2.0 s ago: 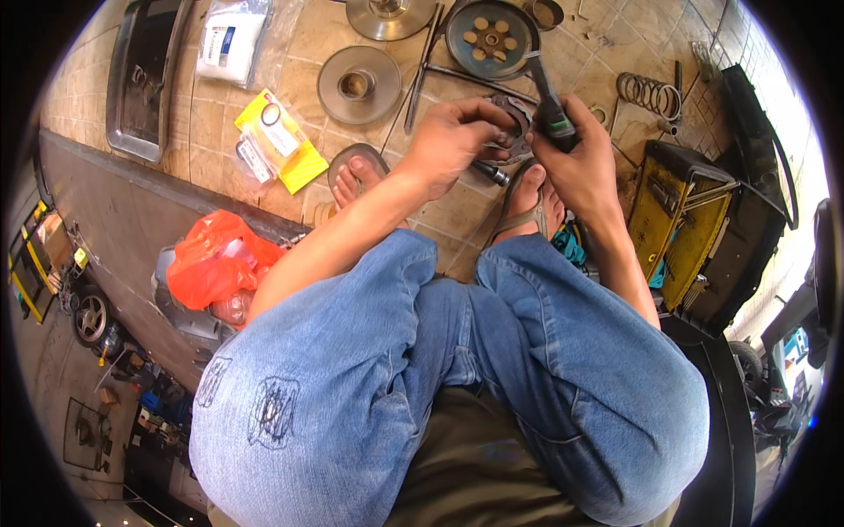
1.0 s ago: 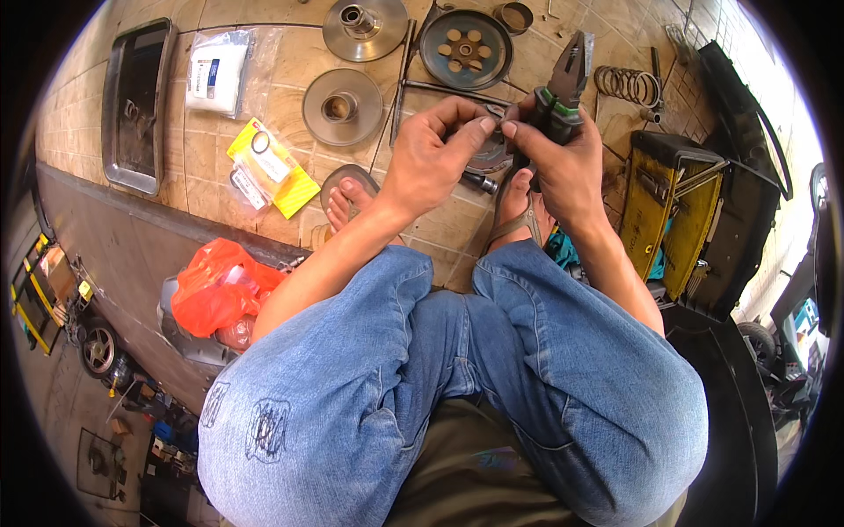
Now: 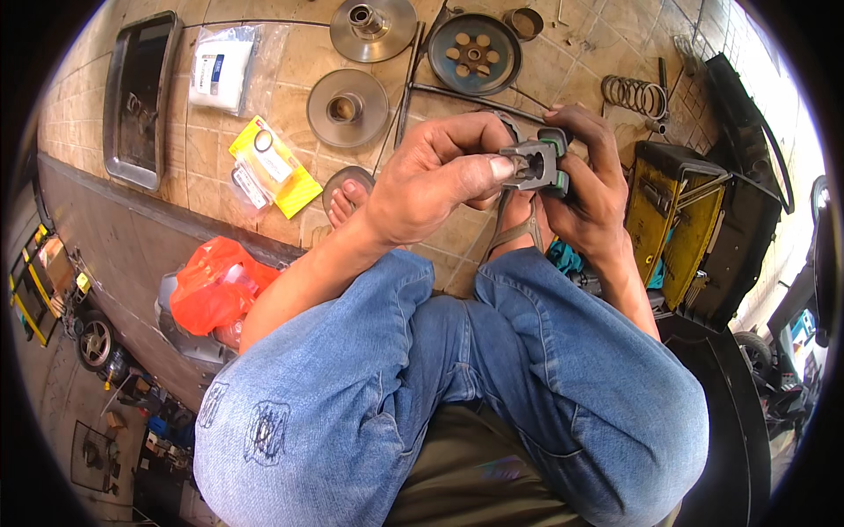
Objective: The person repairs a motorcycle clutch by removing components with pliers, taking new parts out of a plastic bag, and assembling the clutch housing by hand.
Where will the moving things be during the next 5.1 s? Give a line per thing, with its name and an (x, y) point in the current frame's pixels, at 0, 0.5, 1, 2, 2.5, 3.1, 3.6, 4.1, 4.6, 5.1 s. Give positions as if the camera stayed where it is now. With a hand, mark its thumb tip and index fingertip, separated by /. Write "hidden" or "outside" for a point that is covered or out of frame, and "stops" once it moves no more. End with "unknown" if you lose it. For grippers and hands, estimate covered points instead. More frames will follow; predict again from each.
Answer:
green-handled pliers: (543, 163) (552, 202) (549, 203) (535, 126) (524, 128) (525, 119) (515, 114) (548, 170) (531, 169) (517, 154)
round clutch shoe assembly: (496, 154) (496, 154) (496, 154) (496, 154) (508, 160) (504, 153) (493, 154) (485, 154) (480, 157) (474, 153)
small metal circlip: (517, 165) (521, 217) (515, 211) (479, 137) (477, 145) (484, 137) hidden hidden hidden hidden
left hand: (501, 169)/(508, 173) (512, 224)/(503, 226) (509, 216)/(504, 218) (475, 141)/(474, 144) (474, 147)/(477, 149) (481, 140)/(482, 149) (478, 131)/(463, 120) (488, 134)/(462, 120) (494, 136)/(471, 120) (495, 136)/(476, 122)
right hand: (547, 181)/(552, 163) (541, 210)/(563, 189) (541, 218)/(563, 194) (511, 156)/(527, 158) (506, 157)/(520, 156) (500, 151)/(520, 147) (496, 145)/(512, 135) (552, 214)/(543, 209) (544, 177)/(525, 201) (538, 154)/(522, 183)

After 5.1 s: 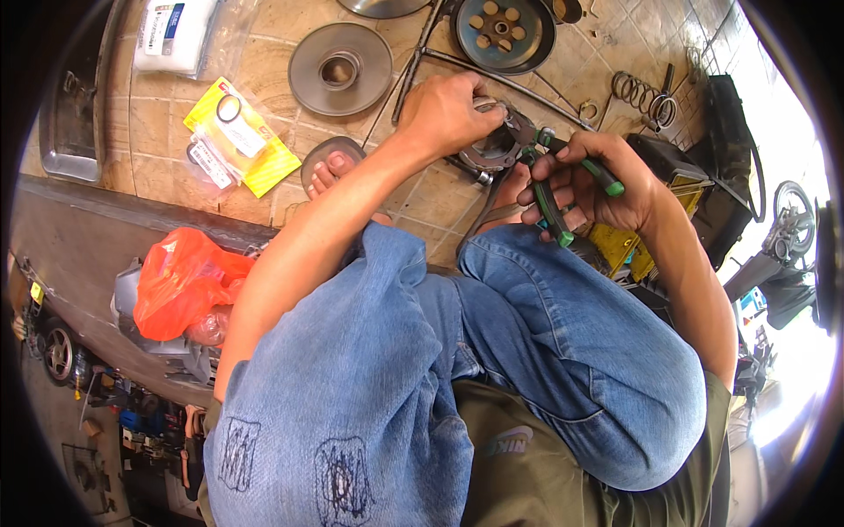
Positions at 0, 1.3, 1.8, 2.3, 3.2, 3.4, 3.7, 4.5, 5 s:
green-handled pliers: (541, 148) (541, 142) (543, 141) (538, 143) (557, 165) (560, 155) (555, 152) (536, 105) (571, 110)
round clutch shoe assembly: (491, 136) (492, 137) (493, 137) (492, 139) (502, 138) (512, 138) stops
left hand: (502, 113)/(477, 93) (502, 115)/(478, 95) (502, 115)/(480, 97) (504, 115)/(478, 94) (491, 125)/(485, 89) (482, 106)/(471, 83) (416, 102)/(411, 96) (429, 86)/(428, 78) (423, 86)/(419, 78)
right hand: (562, 152)/(542, 178) (558, 141)/(551, 170) (558, 138)/(554, 168) (563, 137)/(552, 168) (562, 201)/(552, 200) (560, 189)/(564, 177) (553, 180)/(565, 167) (522, 133)/(530, 135) (545, 132)/(541, 131)

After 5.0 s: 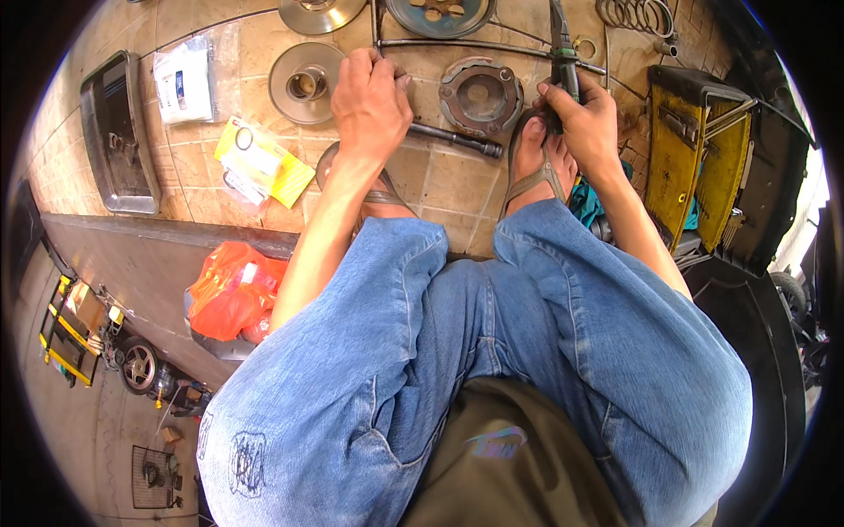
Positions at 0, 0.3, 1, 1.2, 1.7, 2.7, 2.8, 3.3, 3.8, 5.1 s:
green-handled pliers: (564, 57) (518, 42) (485, 54) (499, 44) (537, 36) (568, 156) (572, 166) (569, 168) (523, 51) (569, 121)
black socket extension tool: (455, 137) (455, 137) (455, 137) (455, 137) (455, 137) hidden hidden hidden (472, 140) (524, 172)
small metal circlip: hidden (463, 95) (480, 104) (489, 100) (494, 87) (531, 178) (533, 195) (530, 191) hidden hidden
left hand: (404, 78)/(396, 71) (444, 85)/(452, 85) (490, 111)/(492, 114) (496, 106)/(501, 107) (488, 91)/(493, 92) (514, 184)/(517, 176) (517, 196)/(520, 191) (516, 193)/(518, 188) (458, 129)/(455, 130) (508, 206)/(500, 186)
right hand: (543, 87)/(544, 89) (514, 91)/(509, 75) (495, 102)/(490, 87) (497, 94)/(490, 83) (517, 82)/(519, 81) (578, 168)/(578, 136) (575, 178)/(579, 141) (579, 186)/(577, 153) (517, 90)/(531, 74) (547, 171)/(539, 139)

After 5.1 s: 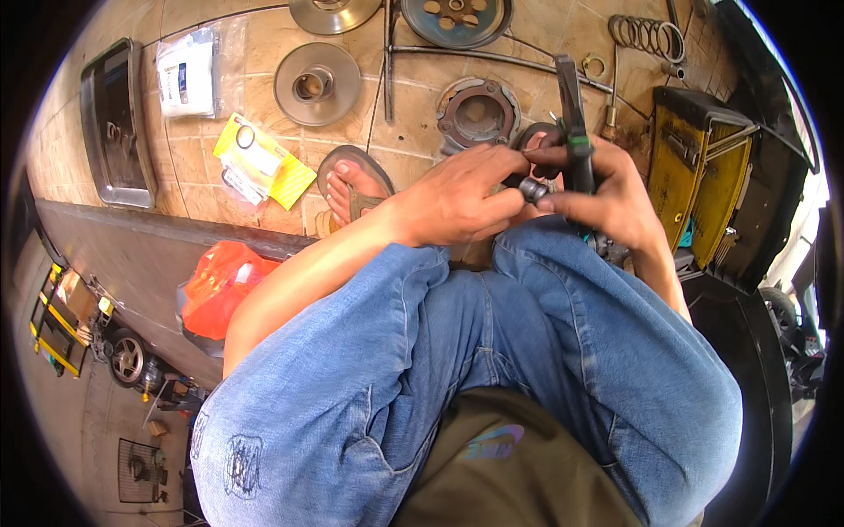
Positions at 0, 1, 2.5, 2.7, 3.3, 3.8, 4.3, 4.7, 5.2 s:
green-handled pliers: (576, 140) (599, 132) (623, 111) (611, 113) (569, 70) (526, 59) (535, 59) (519, 61) (516, 59)
black socket extension tool: (527, 187) (557, 130) (532, 167) (512, 234) (497, 181) stops
left hand: (510, 220)/(504, 200) (540, 157)/(535, 138) (517, 171)/(523, 157) (480, 245)/(489, 235) (493, 102)/(497, 108) (482, 102)/(480, 110) (481, 118)/(483, 110) (480, 117)/(486, 106) (476, 96)/(469, 72)
right hand: (551, 188)/(545, 155) (551, 147)/(540, 109) (597, 145)/(618, 147) (593, 148)/(609, 146) (539, 105)/(554, 111) (508, 99)/(519, 95) (513, 96)/(516, 87) (503, 99)/(514, 96) (498, 96)/(509, 93)

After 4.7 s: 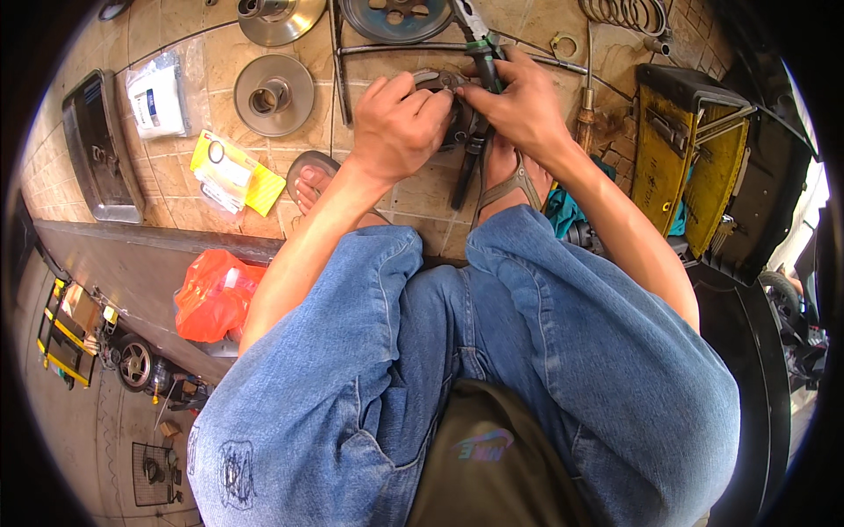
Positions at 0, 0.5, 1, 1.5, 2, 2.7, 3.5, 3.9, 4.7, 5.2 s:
green-handled pliers: (480, 47) (477, 45) (491, 47) (505, 133) (485, 119) (464, 99) (533, 108) (555, 76) (566, 72) (560, 50)
black socket extension tool: (468, 171) (468, 171) (468, 171) (468, 171) (468, 171) (468, 171) (468, 171) (468, 171) (463, 166) (413, 92)
round clutch shoe assembly: (448, 105) (444, 111) (444, 110) (447, 108) (459, 109) (455, 110) (445, 108) (420, 103) stops
left hand: (441, 110)/(445, 99) (434, 89)/(424, 65) (444, 90)/(428, 64) (444, 84)/(427, 62) (451, 88)/(432, 67) (457, 96)/(438, 76) (450, 100)/(430, 75) (431, 95)/(425, 66) (463, 197)/(469, 177) (400, 95)/(396, 63)
right hand: (463, 89)/(479, 84) (458, 87)/(474, 81) (480, 98)/(491, 84) (529, 170)/(508, 182) (506, 130)/(490, 163) (480, 98)/(479, 143) (550, 137)/(558, 147) (565, 130)/(566, 119) (547, 93)/(546, 87) (539, 71)/(536, 59)

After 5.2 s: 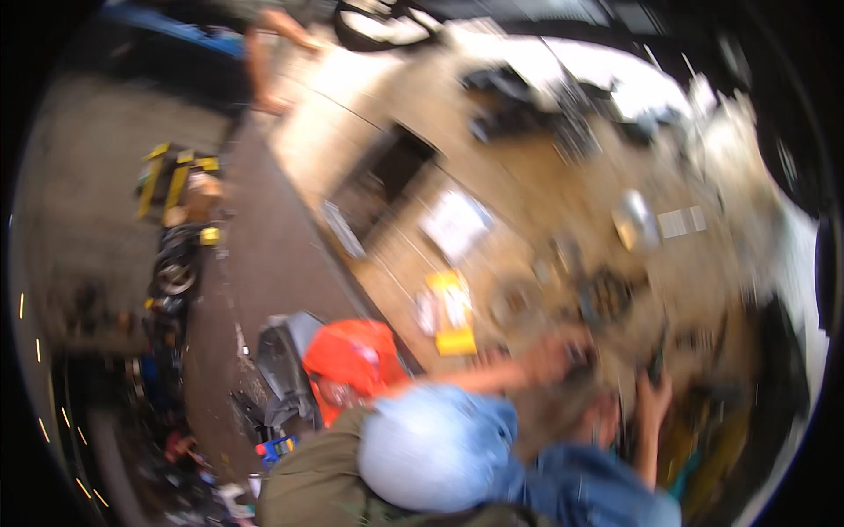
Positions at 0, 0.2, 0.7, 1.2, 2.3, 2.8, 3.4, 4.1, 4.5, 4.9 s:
green-handled pliers: (655, 365) (656, 357) (648, 357) (605, 378) (684, 245) (678, 185) (672, 173) (637, 307) (639, 329) (649, 316)
black socket extension tool: (578, 356) (554, 344) (566, 346) (578, 354) (553, 414) (558, 396) (559, 386) stops
left hand: (572, 353)/(580, 336) (572, 352)/(576, 340) (576, 353)/(580, 341) (577, 360)/(585, 343) (533, 413)/(538, 409) (543, 397)/(545, 389) (545, 359)/(544, 350) (600, 316)/(598, 308) (603, 326)/(603, 328) (588, 305)/(594, 303)
right hand: (639, 375)/(641, 368) (642, 381)/(644, 377) (631, 381)/(638, 375) (609, 393)/(600, 371) (670, 258)/(681, 250) (670, 200)/(683, 186) (667, 192)/(668, 182) (608, 311)/(620, 300) (607, 332)/(624, 315) (627, 347)/(648, 329)

